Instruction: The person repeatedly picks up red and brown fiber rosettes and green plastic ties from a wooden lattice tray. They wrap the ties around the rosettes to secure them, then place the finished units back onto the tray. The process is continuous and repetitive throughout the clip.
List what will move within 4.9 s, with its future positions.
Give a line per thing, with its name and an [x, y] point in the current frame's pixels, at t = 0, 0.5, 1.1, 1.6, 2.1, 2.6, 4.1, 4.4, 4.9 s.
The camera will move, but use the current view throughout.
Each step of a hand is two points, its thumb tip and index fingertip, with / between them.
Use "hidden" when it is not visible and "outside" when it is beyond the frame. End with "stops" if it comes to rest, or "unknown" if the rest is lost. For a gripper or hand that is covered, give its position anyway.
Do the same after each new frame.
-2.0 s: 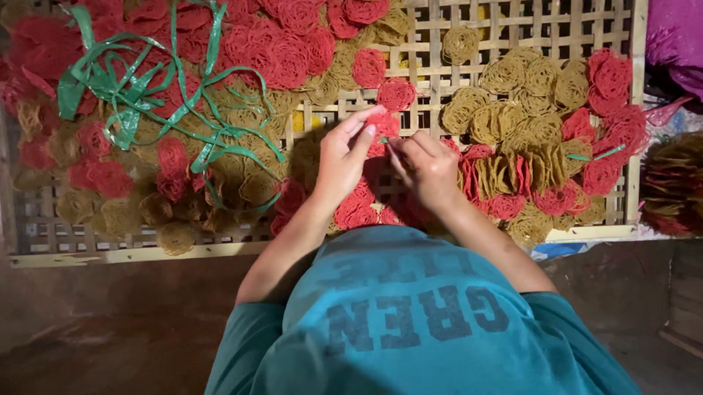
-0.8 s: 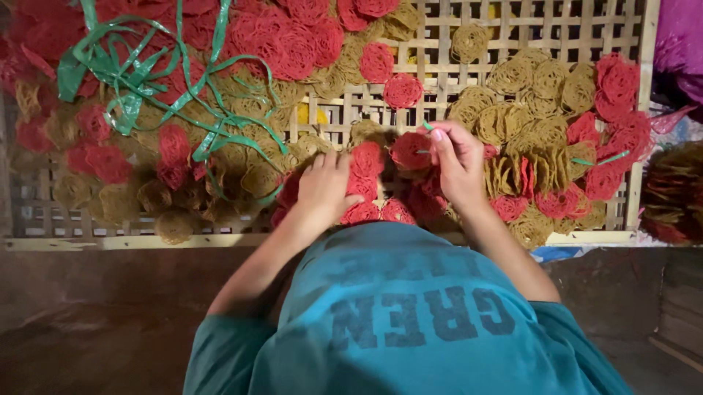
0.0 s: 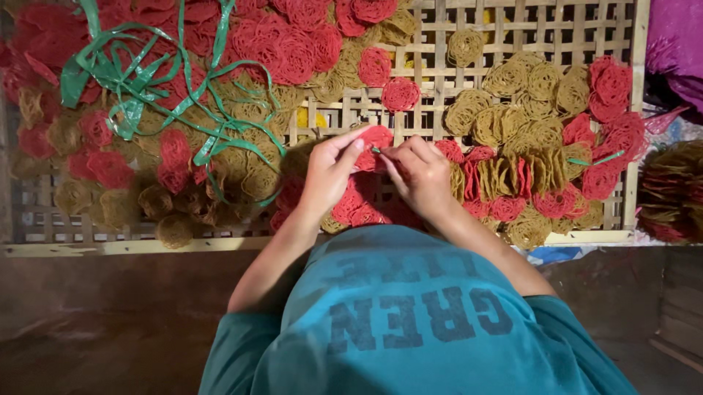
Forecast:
green tie strung with rosettes: [500, 177] [500, 177] [506, 173] [500, 169] [502, 169] [500, 166] [503, 164] [505, 162] [511, 155]
red fiber rosette: [371, 146] [383, 152] [402, 158] [403, 154] hidden hidden hidden hidden hidden
red fiber rosette: hidden hidden hidden outside [375, 99] [383, 107] [391, 126] [400, 133] [404, 141]
left hand: [361, 142]/[369, 125] [381, 146]/[387, 139] [381, 103]/[392, 90] [308, 15]/outside [364, 109]/[361, 86] [379, 116]/[379, 89] [380, 127]/[392, 113] [387, 127]/[394, 120] [388, 106]/[391, 105]
right hand: [384, 160]/[386, 151] [388, 157]/[398, 153] [426, 136]/[419, 140] [416, 133]/[413, 136] [400, 122]/[404, 117] [396, 124]/[402, 120] [398, 126]/[408, 103] [406, 127]/[413, 113] [425, 137]/[418, 120]

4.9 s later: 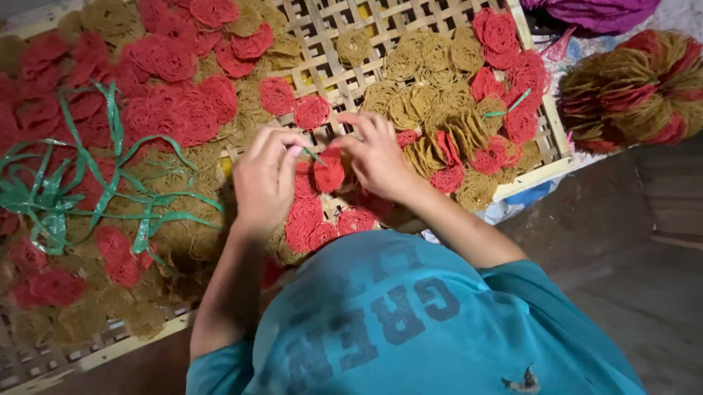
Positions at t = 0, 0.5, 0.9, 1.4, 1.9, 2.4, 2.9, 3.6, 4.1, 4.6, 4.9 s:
green tie strung with rosettes: [431, 154] [414, 157] [415, 149] [397, 138] [372, 148] [413, 151] [434, 149] [434, 155] [428, 154] [416, 157] [416, 157]
red fiber rosette: [327, 171] [340, 171] [341, 158] [326, 145] [297, 173] [318, 164] hidden hidden hidden hidden hidden
brown fiber rosette: hidden hidden hidden hidden hidden hidden hidden [278, 124] [282, 129] [300, 160] [307, 167]
left hand: [297, 146]/[300, 143] [331, 163]/[344, 162] [328, 145]/[341, 148] [269, 130]/[287, 137] [261, 181]/[276, 176] [338, 180]/[339, 172] [275, 127]/[276, 116] [277, 142]/[281, 132] [272, 136]/[274, 132] [289, 165]/[289, 160] [296, 172]/[297, 163]
right hand: [350, 158]/[335, 146] [428, 107]/[418, 89] [514, 107]/[516, 102] [516, 87]/[506, 86] [526, 80]/[522, 69] [335, 172]/[330, 173] [362, 143]/[357, 145] [339, 149]/[334, 142] [333, 159]/[328, 153] [315, 165]/[309, 159] [319, 169]/[310, 162]

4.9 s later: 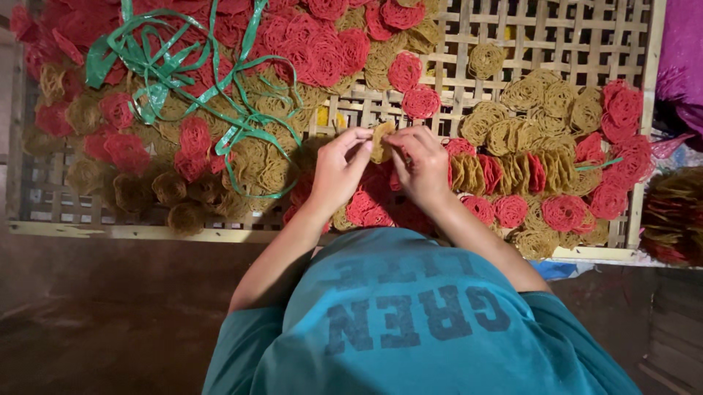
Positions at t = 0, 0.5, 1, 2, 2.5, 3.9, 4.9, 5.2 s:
brown fiber rosette: [381, 143] [384, 146] [388, 152] [404, 165] [407, 172] hidden hidden hidden
brown fiber rosette: hidden hidden hidden hidden [343, 150] [371, 149] [388, 147] [396, 160]
left hand: [369, 143]/[371, 135] [375, 143]/[379, 138] [379, 155]/[386, 144] [378, 131]/[382, 122] [347, 151]/[338, 146] [365, 139]/[375, 123] [371, 149]/[376, 142] [381, 150]/[384, 142]
right hand: [392, 149]/[390, 138] [402, 151]/[392, 136] [399, 150]/[397, 137] [414, 138]/[406, 143] [408, 154]/[406, 149] [380, 167]/[377, 156] [409, 156]/[405, 145] [415, 160]/[401, 146]

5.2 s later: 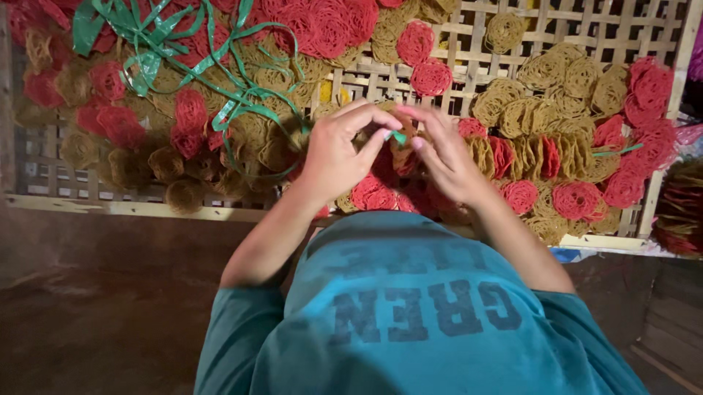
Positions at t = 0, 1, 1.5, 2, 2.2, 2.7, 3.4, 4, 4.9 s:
brown fiber rosette: hidden [374, 134] [379, 129] [384, 137] [381, 147] [403, 141] [397, 140] [396, 144] [408, 148]
left hand: [387, 130]/[391, 121] [359, 133]/[365, 117] [373, 134]/[377, 110] [366, 145]/[388, 121] [376, 149]/[387, 125] [391, 165]/[403, 148] [386, 131]/[384, 125] [389, 147]/[386, 141] [349, 116]/[352, 93]
right hand: [422, 141]/[408, 126] [391, 141]/[397, 137] [384, 149]/[390, 142] [390, 143]/[398, 140] [391, 145]/[393, 124] [419, 146]/[422, 138] [416, 150]/[416, 142] [405, 155]/[409, 149] [420, 133]/[415, 129]

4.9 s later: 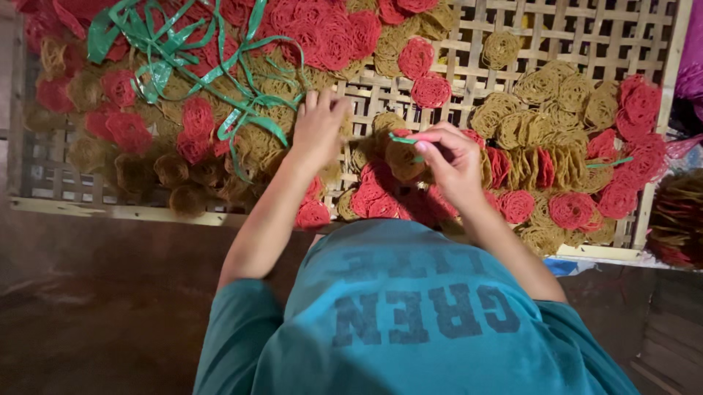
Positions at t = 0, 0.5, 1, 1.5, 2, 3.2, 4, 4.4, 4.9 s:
brown fiber rosette: [338, 126] [373, 132] [386, 125] [393, 158] [403, 157] hidden hidden hidden hidden
brown fiber rosette: hidden hidden hidden hidden [353, 154] [386, 134] [397, 154] stops
brown fiber rosette: [388, 125] [388, 125] [388, 125] [388, 125] [388, 125] [388, 125] [384, 110] [371, 102] [378, 121]
left hand: [349, 127]/[352, 105] [359, 117]/[365, 97] [376, 141]/[390, 124] [399, 136]/[409, 128] [363, 147]/[363, 137] [373, 149]/[385, 123] [395, 102]/[402, 75] [370, 101]/[374, 88] [358, 131]/[372, 115]
right hand: [418, 145]/[412, 140] [383, 144]/[384, 138] [391, 145]/[397, 139] [409, 148]/[404, 135] [423, 138]/[416, 135] [389, 139]/[395, 137] [436, 129]/[424, 136] [419, 138]/[422, 135] [395, 137]/[399, 134]

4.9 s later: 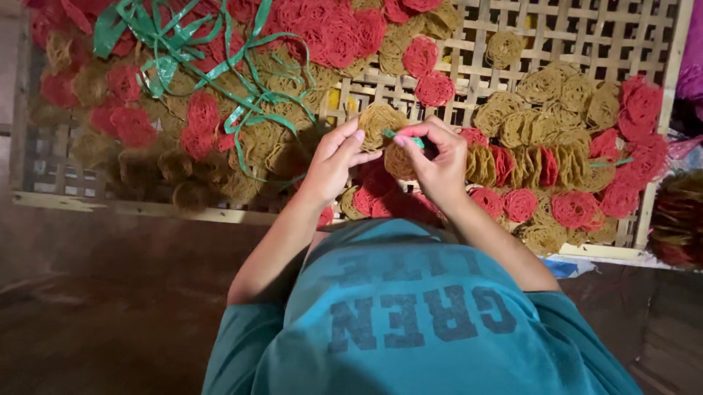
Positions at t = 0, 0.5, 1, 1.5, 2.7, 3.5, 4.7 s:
brown fiber rosette: [402, 160] [399, 163] [403, 159] [431, 159] hidden hidden hidden
brown fiber rosette: [381, 124] [388, 124] [371, 119] [370, 99] stops
brown fiber rosette: hidden hidden hidden [346, 168] [384, 154] [387, 155] [384, 161]
left hand: [360, 133]/[375, 117] [374, 135]/[382, 112] [359, 126]/[370, 106] [345, 170]/[348, 153] [375, 148]/[389, 122] [369, 154]/[387, 124] [373, 142]/[373, 138]
right hand: [398, 139]/[402, 137] [393, 143]/[397, 144] [413, 136]/[415, 141] [457, 138]/[460, 141] [389, 164]/[391, 155] [394, 165]/[396, 156] [399, 156]/[397, 147]

